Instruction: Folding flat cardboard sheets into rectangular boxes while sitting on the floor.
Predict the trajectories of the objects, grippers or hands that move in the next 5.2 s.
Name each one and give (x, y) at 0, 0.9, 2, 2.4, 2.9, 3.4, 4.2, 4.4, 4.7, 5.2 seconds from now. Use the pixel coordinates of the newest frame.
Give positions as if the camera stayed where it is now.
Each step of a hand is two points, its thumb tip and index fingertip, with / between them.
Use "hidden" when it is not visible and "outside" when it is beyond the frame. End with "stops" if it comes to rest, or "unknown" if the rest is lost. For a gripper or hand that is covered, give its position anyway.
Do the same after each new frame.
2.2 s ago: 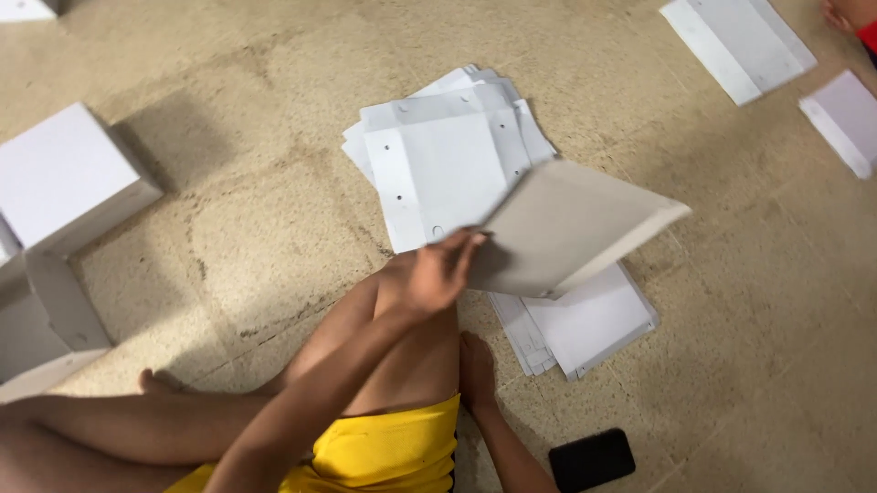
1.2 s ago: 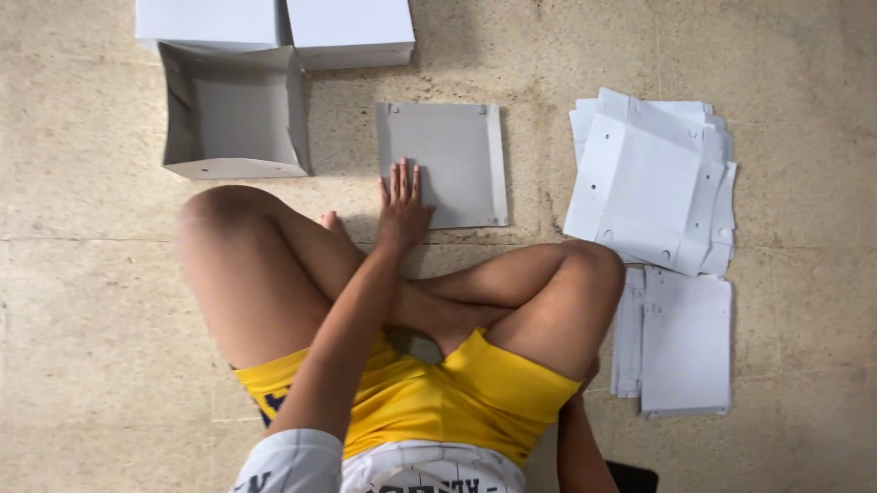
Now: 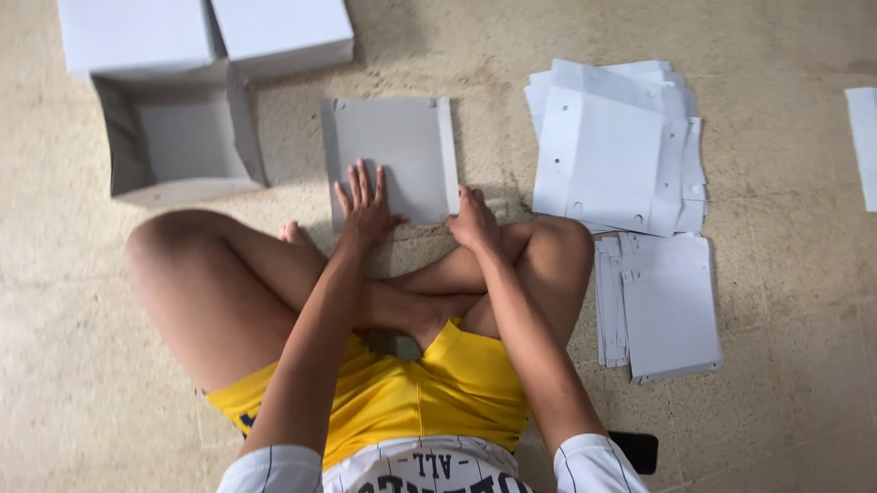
left hand: (410, 218)/(380, 168) (412, 221)/(387, 174) (429, 196)/(436, 167) (427, 187)/(434, 167) (431, 191)/(433, 164) (433, 193)/(435, 167) (427, 191)/(435, 168) (437, 198)/(436, 171) stops
right hand: (448, 217)/(458, 188) (436, 225)/(441, 210) (444, 205)/(442, 201) (448, 194)/(450, 194) (443, 126)/(437, 128) (436, 113)/(436, 118) (451, 210)/(452, 214) (452, 212)/(453, 215) (454, 198)/(456, 200) (443, 137)/(440, 139)

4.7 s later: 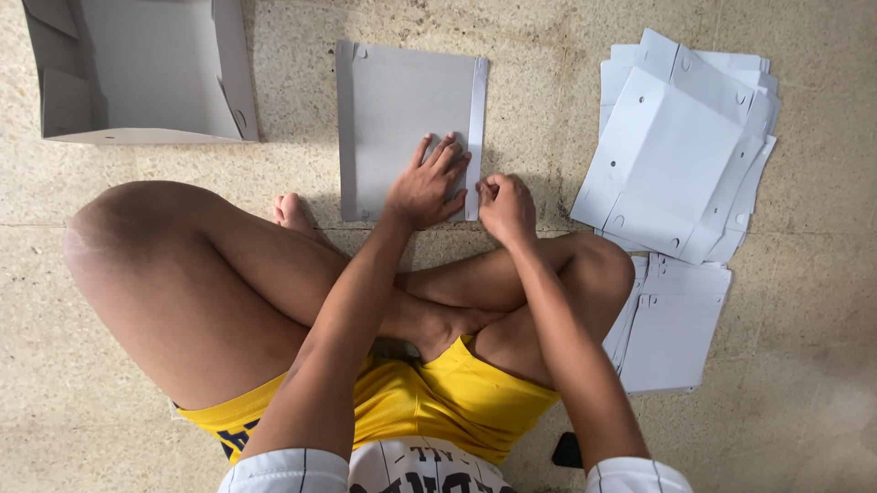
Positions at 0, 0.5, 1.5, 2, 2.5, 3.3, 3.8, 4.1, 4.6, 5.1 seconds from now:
gray and white cardboard sheet with narrow flaps: (410, 134) (412, 135) (422, 142) (477, 160) (430, 113) (419, 116) (406, 129) (406, 131) (408, 132) (399, 130)
left hand: (466, 195)/(471, 158) (468, 190)/(471, 153) (463, 213)/(468, 177) (401, 203)/(396, 158) (416, 217)/(407, 177) (393, 202)/(379, 166) (399, 203)/(392, 164) (400, 206)/(399, 164) (423, 219)/(413, 165) (426, 227)/(438, 178)
right hand: (484, 191)/(485, 192) (485, 107)/(481, 109) (486, 159)/(487, 122) (462, 197)/(488, 181) (415, 215)/(407, 198) (491, 175)/(516, 145) (467, 199)/(465, 149) (462, 188)/(453, 158) (453, 192)/(455, 185) (443, 195)/(441, 190)

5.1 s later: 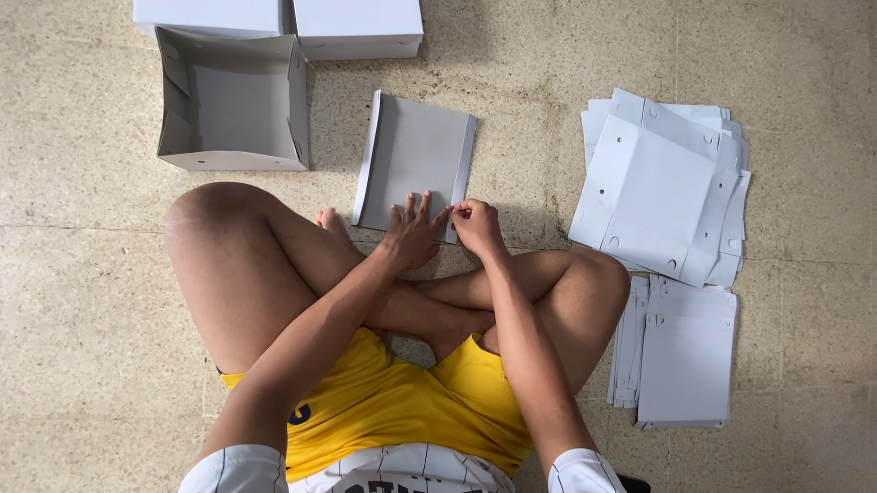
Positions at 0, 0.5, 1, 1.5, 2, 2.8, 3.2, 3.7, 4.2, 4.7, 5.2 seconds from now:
left hand: (437, 248)/(447, 205) (427, 249)/(447, 214) (429, 247)/(446, 216) (428, 252)/(445, 220) (431, 247)/(441, 219) (434, 259)/(441, 226) (434, 262)/(444, 223) (428, 248)/(441, 223) (430, 249)/(441, 223) (430, 257)/(441, 224) (431, 259)/(441, 231)
right hand: (451, 216)/(450, 214) (456, 228)/(456, 230) (449, 242)/(448, 243) (466, 201)/(464, 201) (453, 197)/(450, 197) (465, 130)/(463, 132) (467, 150)/(463, 152) (458, 199)/(454, 207) (443, 239)/(437, 242) (461, 181)/(449, 186) (485, 138)/(481, 127)

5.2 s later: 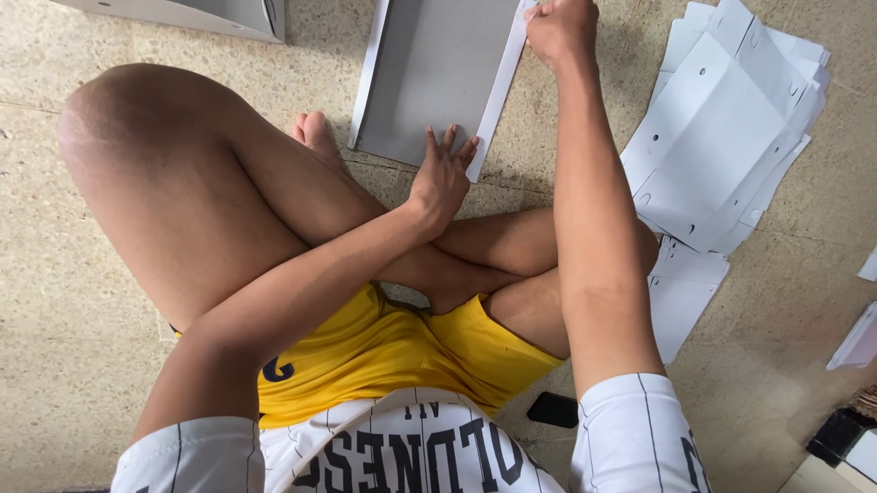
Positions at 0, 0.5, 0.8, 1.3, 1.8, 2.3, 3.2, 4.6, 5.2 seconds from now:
gray and white cardboard sheet with narrow flaps: (441, 71) (441, 72) (441, 74) (442, 72) (441, 76) (437, 81) (445, 78) (473, 93) (448, 96)
left hand: (450, 194)/(466, 158) (456, 194)/(473, 153) (457, 191)/(472, 149) (450, 185)/(473, 148) (447, 185)/(471, 144) (446, 196)/(460, 164) (453, 183)/(475, 146) (436, 117)/(432, 93) (356, 113)/(370, 89)
right hand: (552, 35)/(556, 20) (526, 54)/(524, 46) (507, 123)/(499, 131) (479, 180)/(473, 182) (502, 119)/(494, 117) (537, 50)/(519, 47) (491, 146)/(486, 151) (530, 151)/(524, 106) (512, 153)/(523, 99)

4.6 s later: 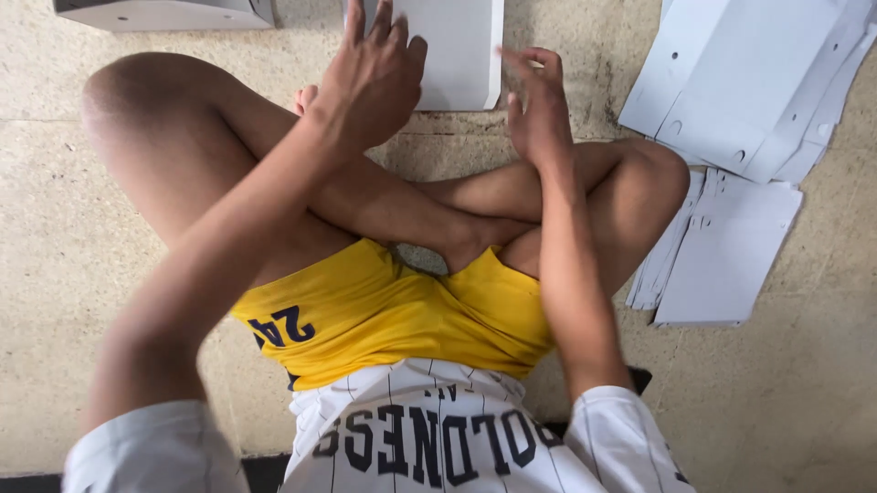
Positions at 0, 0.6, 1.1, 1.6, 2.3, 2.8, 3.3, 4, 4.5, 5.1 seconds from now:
gray and white cardboard sheet with narrow flaps: (445, 44) (432, 59) (434, 50) (450, 56) (458, 52) (465, 52) (463, 57) (461, 57) (459, 52) (457, 46)
left hand: (411, 74)/(404, 51) (350, 93)/(360, 67) (343, 68)/(347, 68) (371, 113)/(375, 73) (385, 81)/(387, 86) (364, 58)/(381, 64) (351, 70)/(378, 74) (353, 63)/(359, 79) (391, 84)/(367, 70) (371, 70)/(377, 90)
right hand: (517, 96)/(500, 49) (505, 106)/(504, 46) (493, 90)/(492, 69) (512, 75)/(512, 82) (519, 76)/(526, 102) (525, 78)/(530, 76) (526, 91)/(531, 97) (521, 97)/(514, 88) (499, 113)/(515, 81) (511, 84)/(508, 100)

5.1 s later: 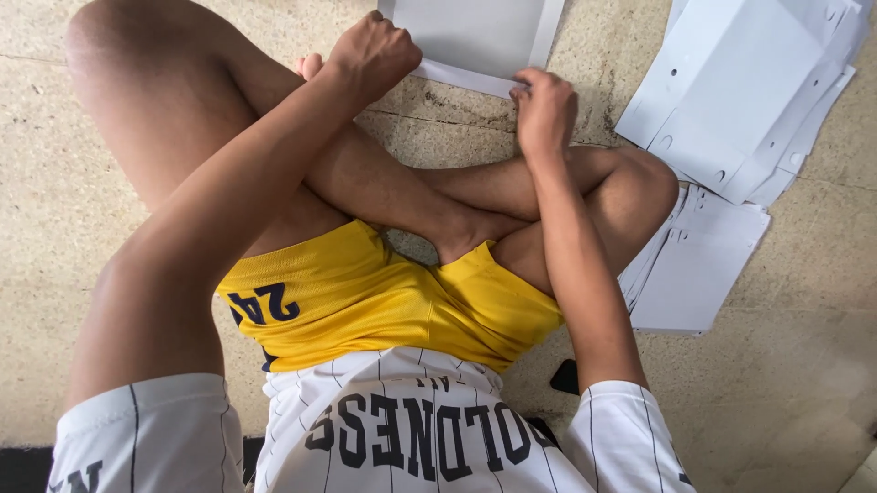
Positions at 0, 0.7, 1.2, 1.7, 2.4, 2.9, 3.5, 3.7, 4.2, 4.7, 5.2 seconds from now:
gray and white cardboard sheet with narrow flaps: (469, 33) (420, 33) (410, 23) (408, 17) (397, 29) (403, 19) outside (487, 5) outside outside outside
left hand: (378, 48)/(382, 69) (438, 93)/(442, 89) (423, 98)/(427, 97) (427, 97)/(425, 94) (426, 102)/(434, 95) (427, 91)/(435, 88) (422, 104)/(425, 105) (417, 85)/(430, 65) (415, 84)/(432, 34) (425, 77)/(443, 33) (422, 81)/(432, 39)
right hand: (518, 78)/(514, 94) (485, 49)/outside (484, 38)/(493, 10) (451, 93)/(459, 111) (514, 18)/(499, 17) unknown

